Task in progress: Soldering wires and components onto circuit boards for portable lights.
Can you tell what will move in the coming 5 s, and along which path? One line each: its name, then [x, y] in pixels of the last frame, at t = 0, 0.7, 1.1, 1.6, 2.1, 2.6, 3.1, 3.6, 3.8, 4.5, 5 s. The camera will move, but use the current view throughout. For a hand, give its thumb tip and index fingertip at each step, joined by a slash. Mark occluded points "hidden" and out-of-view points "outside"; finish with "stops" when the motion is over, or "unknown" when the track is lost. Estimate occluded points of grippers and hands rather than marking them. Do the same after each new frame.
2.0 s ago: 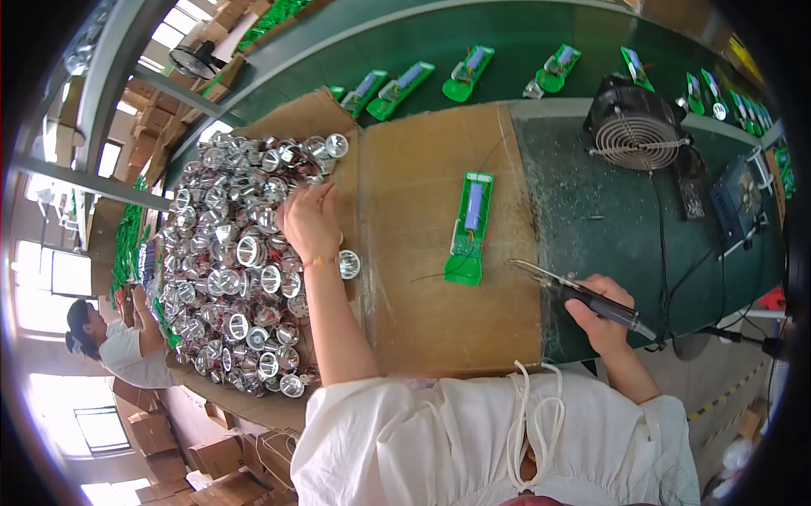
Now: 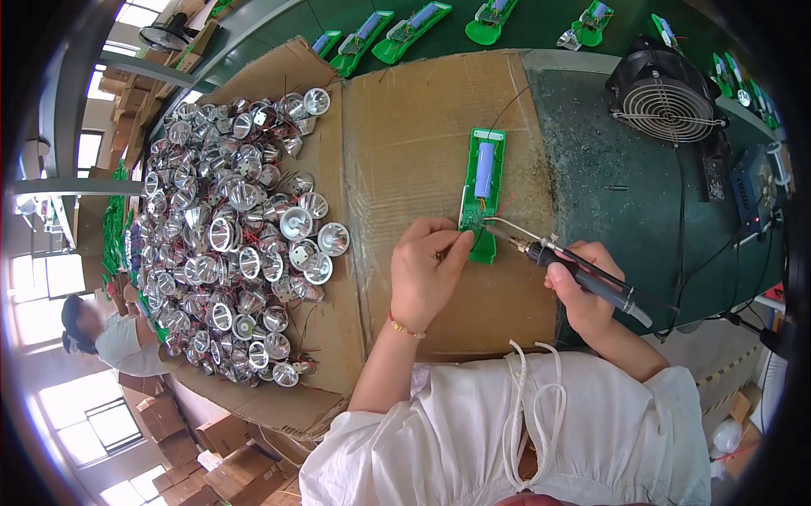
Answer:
soldering iron: [583, 272] [583, 267] [616, 268] [626, 269] [628, 262] [626, 256] [624, 277] [603, 293] [602, 290] [594, 289] [612, 291]
green light housing with battery: [482, 194] [482, 194] [487, 184] [587, 24] stops
green light housing with battery: [492, 18] [492, 18] [492, 18] outside [503, 82] [490, 208] stops
silver reflector cup with wires: hidden hidden hidden hidden hidden hidden [326, 202] [441, 266] [441, 268] [441, 274] [440, 279]
left hand: [465, 232]/[462, 232] [466, 232]/[462, 238] [466, 221]/[462, 227] [539, 18]/[532, 17] [468, 120]/[463, 125] [304, 203]/[291, 201] [291, 198]/[287, 187] [469, 252]/[466, 236] [471, 252]/[466, 239] [478, 247]/[473, 245] [448, 262]/[449, 245]
right hand: [554, 266]/[562, 259] [555, 250]/[561, 247] [592, 254]/[598, 251] [592, 253]/[602, 249] [598, 244]/[605, 241] [607, 242]/[610, 234] [601, 261]/[606, 254] [575, 282]/[581, 274] [575, 281]/[583, 273] [568, 278]/[576, 274] [586, 278]/[593, 271]

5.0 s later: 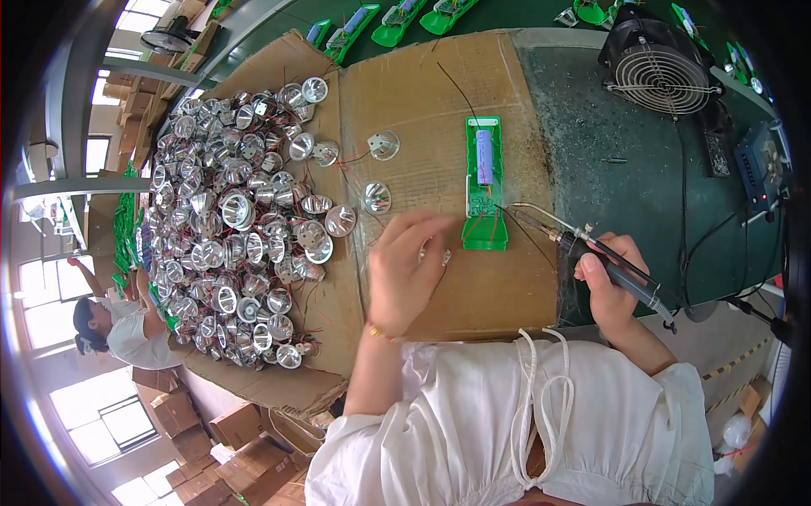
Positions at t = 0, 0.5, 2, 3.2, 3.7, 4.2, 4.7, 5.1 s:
soldering iron: [613, 266] [602, 267] [593, 253] [595, 259] [619, 254] [642, 252] stops
green light housing with battery: [484, 182] [484, 182] [484, 182] [484, 182] [485, 181] [482, 184] [396, 88] [390, 112]
silver reflector cup with wires: [437, 256] [448, 270] [471, 279] [462, 264] [462, 264] [468, 277] [396, 219] [472, 256]
left hand: [444, 238]/[445, 221] [465, 226]/[447, 203] [478, 229]/[472, 230] [480, 246]/[479, 222] [483, 241]/[480, 219] [500, 152]/[472, 133] [337, 24]/[382, 1] [313, 51]/[379, 16]
right hand: [586, 252]/[593, 246] [573, 255]/[580, 248] [559, 242]/[566, 240] [565, 244]/[571, 242] [595, 239]/[600, 232] [618, 230]/[620, 227] [618, 223]/[619, 222] [616, 222]/[617, 224]

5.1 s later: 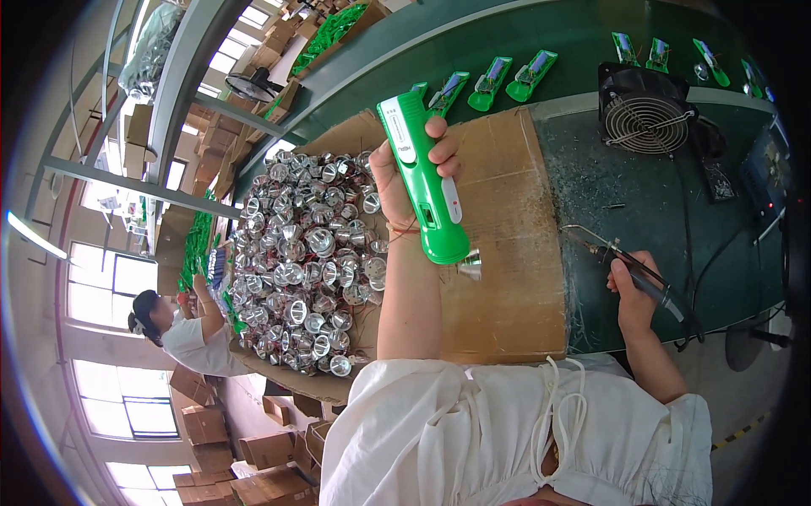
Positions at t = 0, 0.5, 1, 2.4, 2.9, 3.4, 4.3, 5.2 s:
soldering iron: [641, 277] [631, 284] [612, 298] [642, 280] [637, 293] [607, 295] [595, 278] [605, 285]
green light housing with battery: [423, 178] [453, 153] [558, 89] [565, 70] stops
green light housing with battery: [489, 82] [489, 82] [489, 82] [476, 235] stops
silver reflector cup with wires: [470, 264] [495, 228] [522, 123] [548, 90] stops
left hand: [382, 138]/[419, 116] [407, 124]/[440, 108] [563, 91]/[559, 78] [471, 257]/[456, 244] [414, 201]/[412, 190] [495, 258]/[489, 257] [495, 257]/[495, 258] [509, 260]/[504, 262]
right hand: [617, 258]/[620, 260] [606, 269]/[612, 269] [584, 288]/[595, 273] [622, 264]/[628, 262] [611, 274]/[619, 270] [578, 285]/[587, 277] [569, 267]/[577, 265] [578, 273]/[585, 271]

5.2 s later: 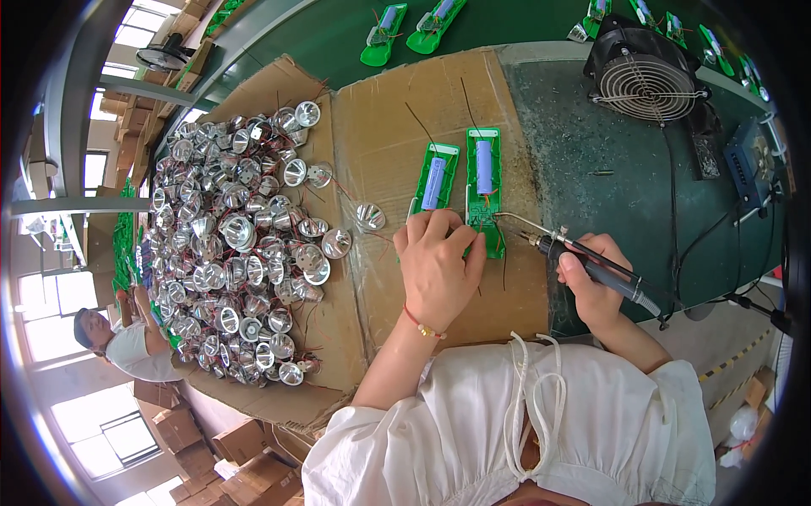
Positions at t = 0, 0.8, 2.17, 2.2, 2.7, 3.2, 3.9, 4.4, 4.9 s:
soldering iron: [596, 268] [601, 266] [642, 254] [639, 254] [631, 274] [584, 302] [583, 292] [582, 294] [592, 294]
green light housing with battery: [484, 192] [483, 192] [534, 12] stops
silver reflector cup with wires: [369, 216] [369, 216] [369, 216] [369, 216] [402, 274] hidden hidden hidden hidden
left hand: [476, 235]/[471, 239] [473, 239]/[472, 241] [442, 241]/[406, 209] [422, 240]/[384, 213] [399, 247]/[396, 239] [466, 272]/[457, 279] stops
right hand: [564, 254]/[571, 250] [574, 250]/[579, 245] [615, 229]/[615, 227] [616, 229]/[616, 228] [607, 251]/[609, 248] [547, 291]/[557, 283] [552, 278]/[559, 272] [547, 279]/[554, 275] [560, 277]/[567, 271]

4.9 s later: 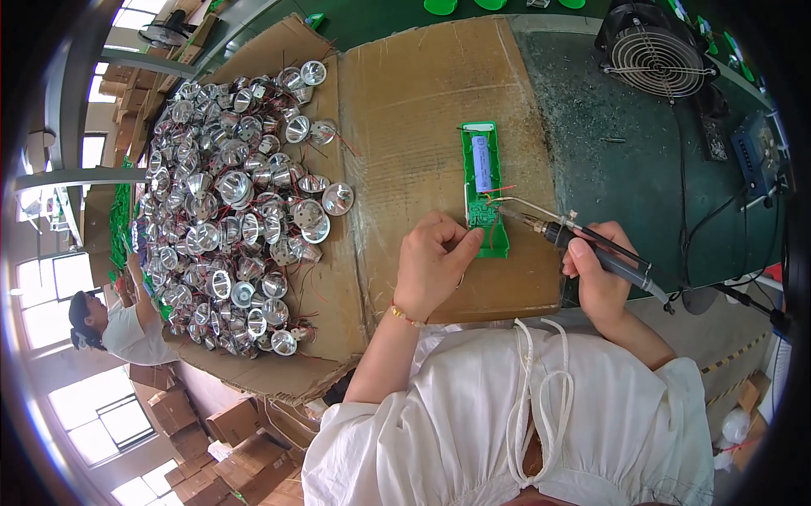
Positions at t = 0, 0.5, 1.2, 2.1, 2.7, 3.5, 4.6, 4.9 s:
soldering iron: [606, 259] [609, 266] [593, 268] [598, 271] [618, 262] [642, 242] [649, 213] [651, 219]
green light housing with battery: [484, 188] [484, 188] [484, 188] [484, 188] [484, 192] [395, 9] outside outside
green light housing with battery: hidden hidden hidden hidden hidden [303, 24] [442, 145] [442, 170]
silver reflector cup with wires: hidden hidden hidden hidden hidden [408, 54] [404, 19] [404, 19]
left hand: [476, 233]/[464, 244] [475, 229]/[465, 238] [483, 234]/[474, 239] [482, 236]/[475, 240] [482, 238]/[475, 242] [389, 32]/[382, 42] [463, 183]/[456, 177] [343, 157]/[340, 136]
right hand: [574, 240]/[580, 235] [578, 249]/[584, 244] [563, 253]/[571, 252] [563, 256]/[571, 252] [589, 242]/[594, 238] [607, 215]/[614, 214] [627, 188]/[626, 190] [628, 189]/[627, 191]

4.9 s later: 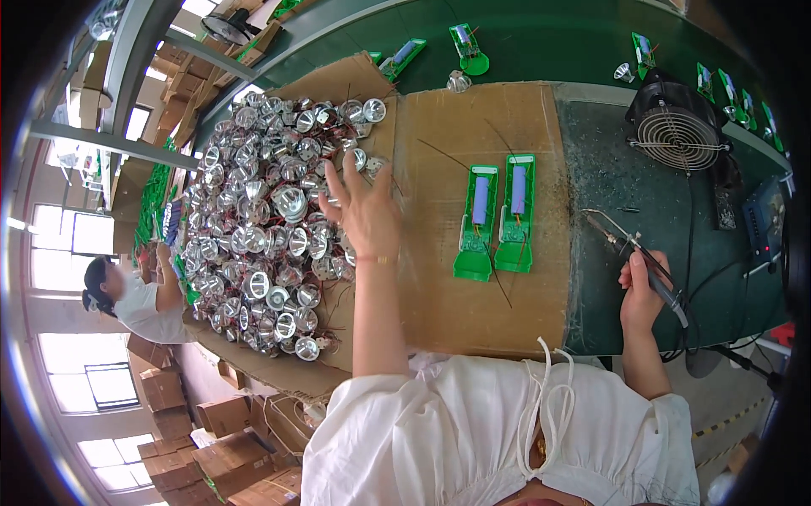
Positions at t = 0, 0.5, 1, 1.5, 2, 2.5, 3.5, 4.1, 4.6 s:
soldering iron: [654, 280] [621, 298] [570, 282] [579, 282] [582, 290] [572, 283] [582, 292] [575, 293] [606, 292]
silver reflector cup with wires: [375, 168] [446, 299] hidden hidden hidden hidden hidden hidden hidden
left hand: [392, 191]/[392, 172] [449, 253]/[447, 255] [467, 254]/[462, 258] [467, 253]/[464, 257] [463, 250]/[459, 253] [468, 252]/[463, 254] [471, 256]/[468, 258] stops
right hand: [636, 251]/[636, 253] [597, 282]/[604, 276] [536, 270]/[547, 271] [547, 268]/[556, 266] [553, 275]/[562, 271] [539, 269]/[549, 268] [553, 278]/[562, 275] [543, 279]/[555, 277] [583, 276]/[590, 274]

